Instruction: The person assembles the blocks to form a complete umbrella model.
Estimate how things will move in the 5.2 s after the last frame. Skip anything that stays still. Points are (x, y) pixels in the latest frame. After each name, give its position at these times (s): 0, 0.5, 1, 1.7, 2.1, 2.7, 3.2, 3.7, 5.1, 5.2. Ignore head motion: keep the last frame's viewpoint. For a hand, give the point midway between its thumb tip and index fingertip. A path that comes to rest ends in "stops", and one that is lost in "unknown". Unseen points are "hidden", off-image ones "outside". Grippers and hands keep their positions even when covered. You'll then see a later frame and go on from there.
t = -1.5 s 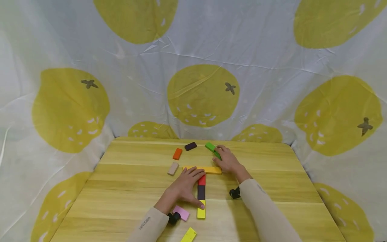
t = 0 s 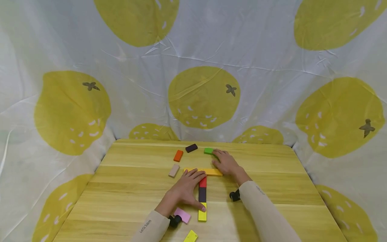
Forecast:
right hand: (208, 156) (208, 157) (209, 157) (209, 157) (210, 157) (215, 161) (215, 164) unknown

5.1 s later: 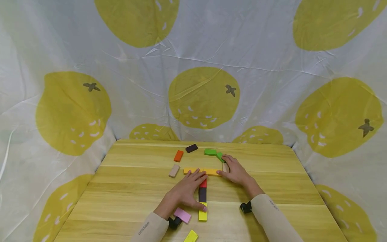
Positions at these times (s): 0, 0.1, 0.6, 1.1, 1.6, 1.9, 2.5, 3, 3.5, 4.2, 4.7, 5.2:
beige wooden block: (174, 171) (174, 171) (175, 171) (175, 171) (176, 170) (177, 168) (179, 166) stops
left hand: (203, 192) (203, 190) (189, 177) (172, 168) (174, 168) (175, 166) (175, 164) (176, 164) (177, 165) (177, 166) (177, 165) (174, 158)

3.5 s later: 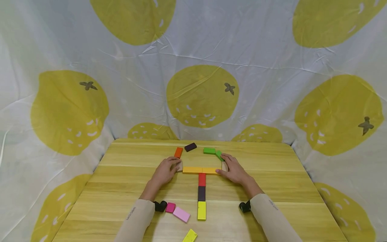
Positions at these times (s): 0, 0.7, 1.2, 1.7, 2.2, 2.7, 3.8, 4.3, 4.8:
left hand: (176, 165) (176, 165) (176, 165) (173, 157) (170, 151) (175, 156) (178, 158) stops

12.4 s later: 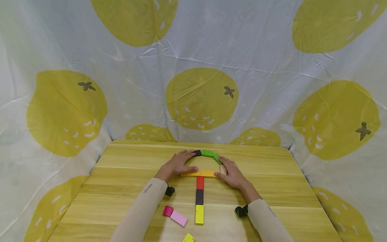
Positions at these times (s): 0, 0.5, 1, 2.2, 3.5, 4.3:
left hand: (192, 161) (186, 161) (183, 164) (175, 168) unknown
right hand: (213, 166) (213, 166) (213, 166) (219, 172) (197, 199) (196, 200)

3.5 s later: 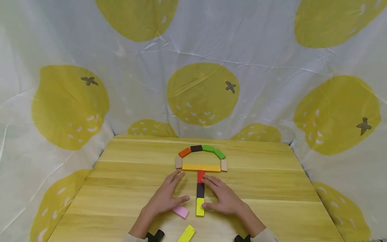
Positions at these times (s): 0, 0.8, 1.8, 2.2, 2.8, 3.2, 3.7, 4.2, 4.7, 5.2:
yellow block: (187, 235) (187, 235) (187, 235) (188, 234) (189, 233) (191, 227) stops

